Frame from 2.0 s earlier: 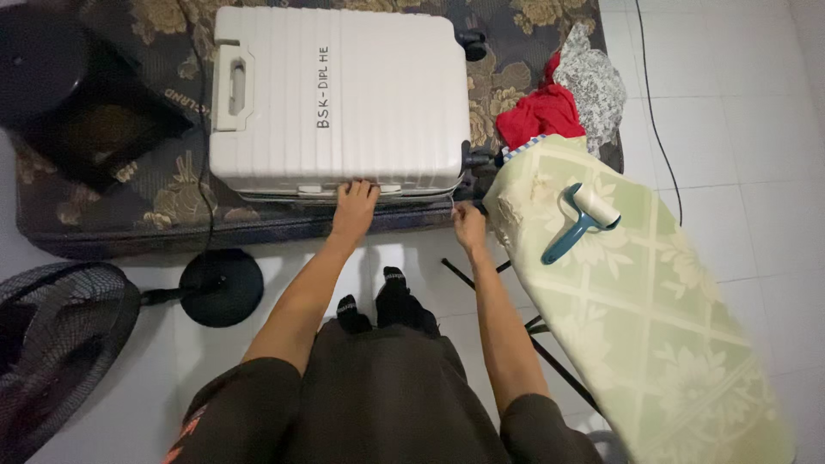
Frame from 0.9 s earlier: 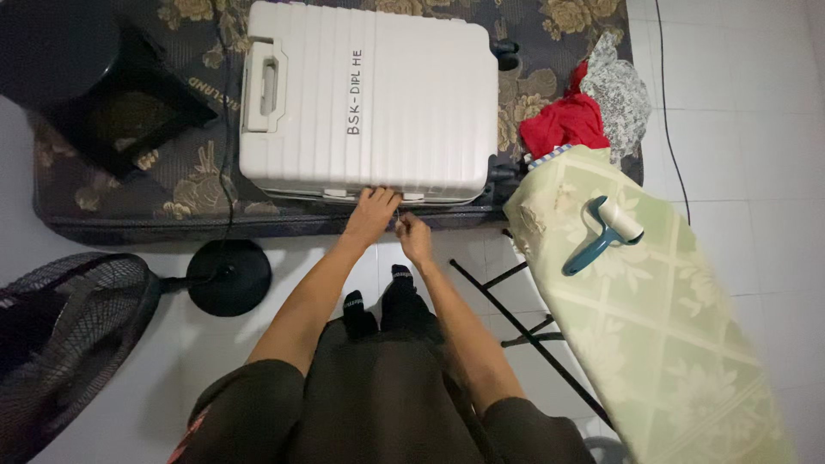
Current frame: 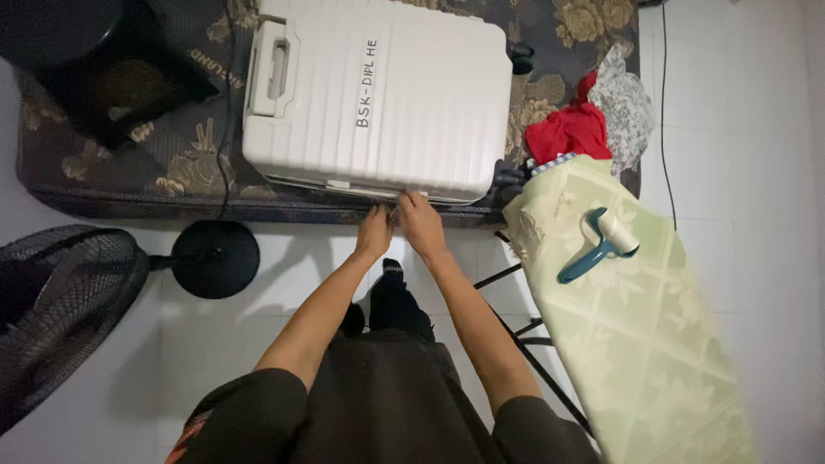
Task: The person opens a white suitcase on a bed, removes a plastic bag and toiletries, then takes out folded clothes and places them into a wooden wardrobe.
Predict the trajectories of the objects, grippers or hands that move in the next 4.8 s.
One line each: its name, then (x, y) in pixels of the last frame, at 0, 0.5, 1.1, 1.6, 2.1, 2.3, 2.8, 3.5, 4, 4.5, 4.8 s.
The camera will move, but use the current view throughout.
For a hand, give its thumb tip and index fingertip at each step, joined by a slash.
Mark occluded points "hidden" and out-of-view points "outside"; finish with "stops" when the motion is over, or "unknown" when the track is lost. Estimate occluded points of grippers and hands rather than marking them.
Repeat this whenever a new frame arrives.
left hand: (389, 222)/(385, 213) (377, 216)/(379, 204) (333, 205)/(331, 197) (322, 201)/(319, 193) (325, 201)/(319, 191) (319, 203)/(317, 192) (277, 190)/(272, 185) (243, 185)/(244, 173) (244, 153)/(243, 141) (251, 166)/(258, 153) (250, 168)/(261, 153)
right hand: (403, 209)/(402, 200) (396, 204)/(392, 193) (402, 200)/(395, 189) (371, 202)/(367, 188) (360, 199)/(357, 189) (361, 201)/(356, 190) (361, 200)/(356, 191) (369, 207)/(360, 196) (354, 197)/(357, 190) (267, 177)/(261, 108) (267, 174)/(243, 99)

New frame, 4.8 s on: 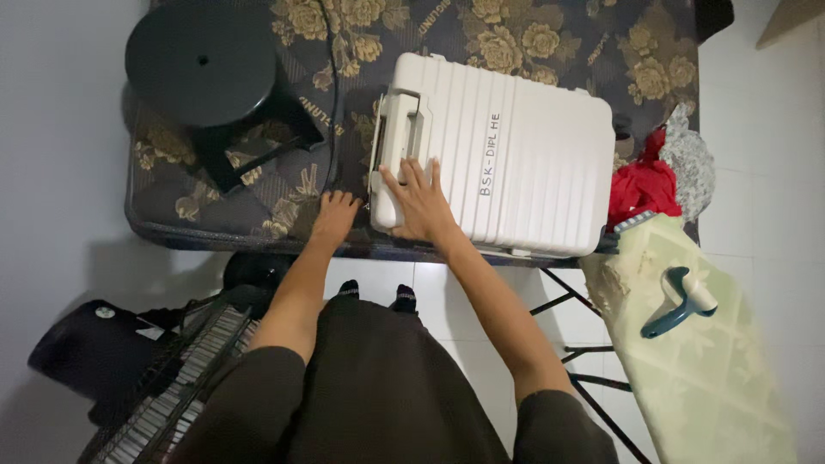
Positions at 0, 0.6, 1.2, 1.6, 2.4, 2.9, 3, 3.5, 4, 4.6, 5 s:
left hand: (348, 213)/(358, 198) (351, 188)/(357, 177) (357, 144)/(363, 135) (360, 137)/(364, 129) (358, 138)/(361, 128) (356, 136)/(360, 128) (354, 135)/(358, 126) (355, 115)/(360, 102) (367, 86)/(374, 76) (373, 77)/(380, 69) (378, 87)/(389, 83)
right hand: (393, 233)/(384, 166) (397, 235)/(392, 167) (396, 233)/(394, 168) (391, 227)/(396, 170) (408, 126)/(438, 58) stops

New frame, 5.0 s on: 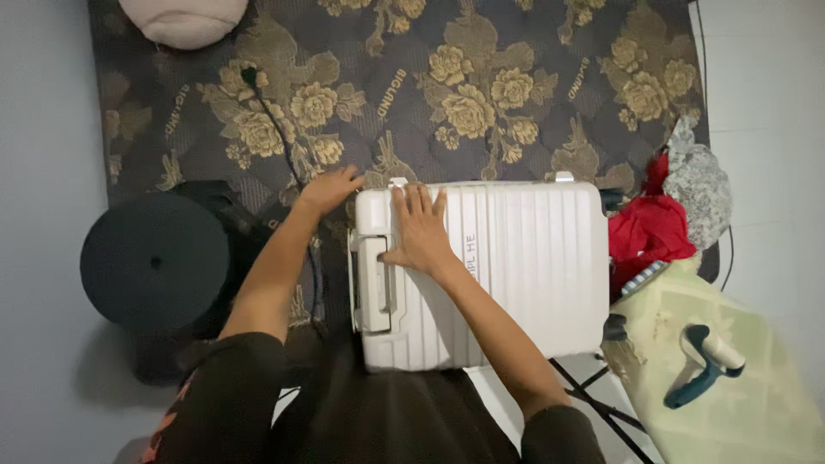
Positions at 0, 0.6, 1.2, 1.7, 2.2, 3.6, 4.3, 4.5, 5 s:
left hand: (347, 192)/(357, 185) (370, 180)/(379, 169) (375, 188)/(391, 169) (362, 159)/(361, 154) (398, 191)/(398, 179) (471, 295)/(461, 274) stops
right hand: (383, 264)/(399, 191) (383, 261)/(400, 188) (382, 257)/(399, 185) (389, 231)/(418, 187) (460, 240)/(484, 212) (521, 296)/(538, 271) stops

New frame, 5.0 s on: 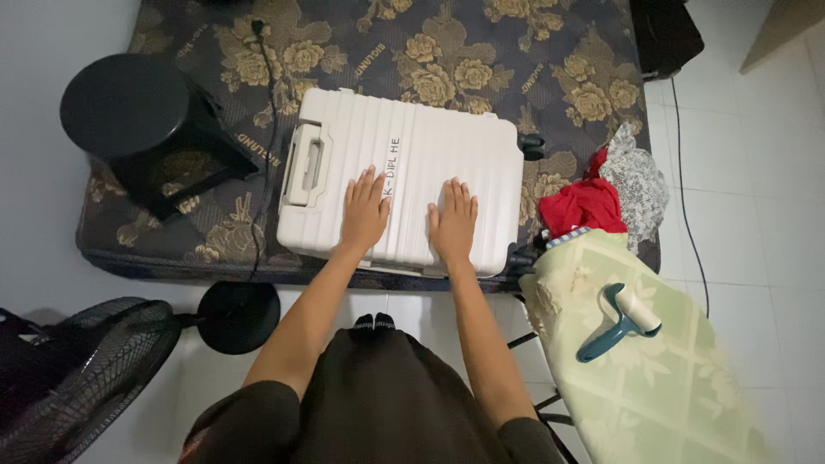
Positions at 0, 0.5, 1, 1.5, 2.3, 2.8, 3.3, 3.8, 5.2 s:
white hard-shell suitcase: (402, 180) (402, 180) (402, 180) (407, 183) (413, 198) stops
left hand: (388, 199)/(381, 175) (388, 199)/(382, 174) (383, 187)/(377, 165) (333, 118)/(333, 103) (343, 109)/(351, 106) (350, 132)/(358, 132) (350, 133)/(356, 135) (341, 122)/(343, 124) (311, 123)/(324, 120)
right hand: (433, 206)/(449, 182) (432, 206)/(449, 182) (424, 198)/(442, 175) (383, 157)/(403, 137) (349, 112)/(374, 95) (347, 108)/(372, 92) (348, 108)/(373, 94) (347, 108)/(373, 94) (325, 135)/(329, 123)

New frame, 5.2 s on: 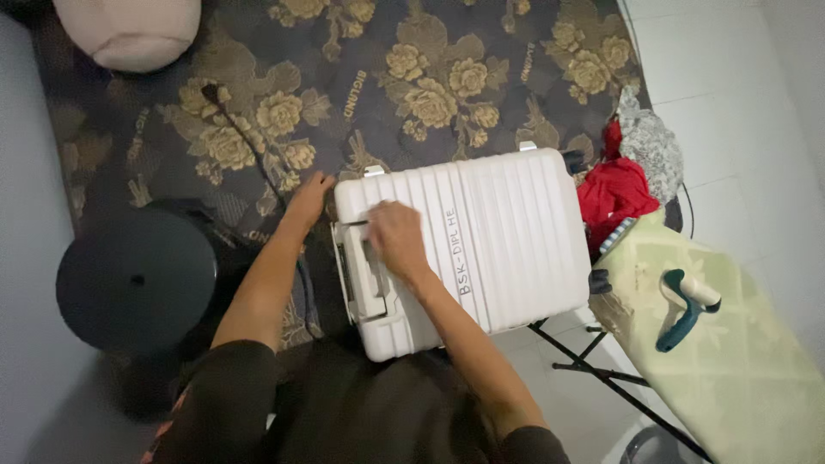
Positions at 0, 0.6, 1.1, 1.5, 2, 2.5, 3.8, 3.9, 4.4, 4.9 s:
left hand: (320, 192)/(331, 183) (321, 192)/(331, 182) (312, 216)/(321, 200) (317, 241)/(324, 227) (325, 275)/(324, 259) (328, 292)/(328, 290) (350, 341)/(353, 341) (357, 347)/(355, 340) (363, 342)/(359, 337) (369, 347)/(363, 339)
right hand: (374, 231)/(370, 213) (352, 277)/(346, 263) (354, 275)/(345, 258) (354, 274)/(347, 260) (355, 273)/(350, 256) (389, 369)/(372, 313) (423, 352)/(418, 314) (423, 350)/(419, 313) (421, 351)/(426, 306) (435, 346)/(440, 309)

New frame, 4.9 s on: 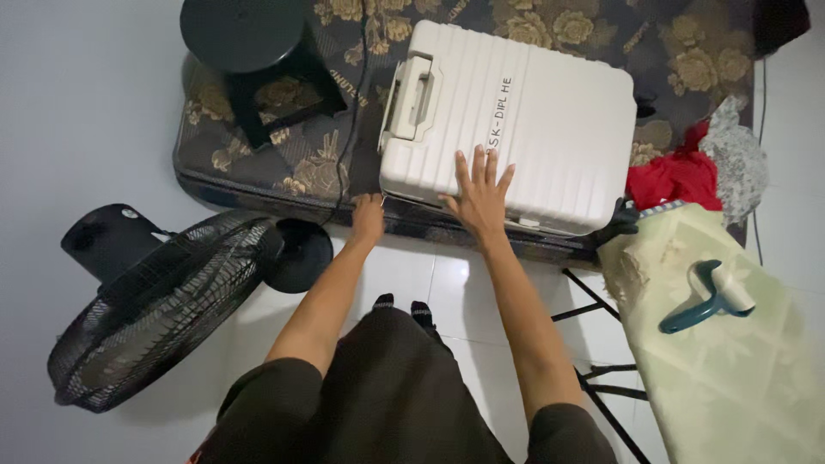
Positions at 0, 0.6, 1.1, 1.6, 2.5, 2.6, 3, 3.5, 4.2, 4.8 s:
left hand: (381, 208)/(379, 200) (413, 217)/(413, 208) (450, 230)/(449, 223) (487, 246)/(492, 234) (483, 255)/(489, 242) (482, 244)/(486, 231) (483, 231)/(490, 215) (482, 226)/(489, 216) (519, 232)/(520, 219) (594, 244)/(625, 209)
right hand: (440, 198)/(461, 152) (453, 201)/(471, 155) (501, 216)/(517, 171) (502, 217)/(522, 170) (498, 237)/(495, 234) (501, 238)/(501, 234) (506, 244)/(507, 240) (564, 254)/(567, 248) (583, 252)/(583, 249) (592, 253)/(592, 248)

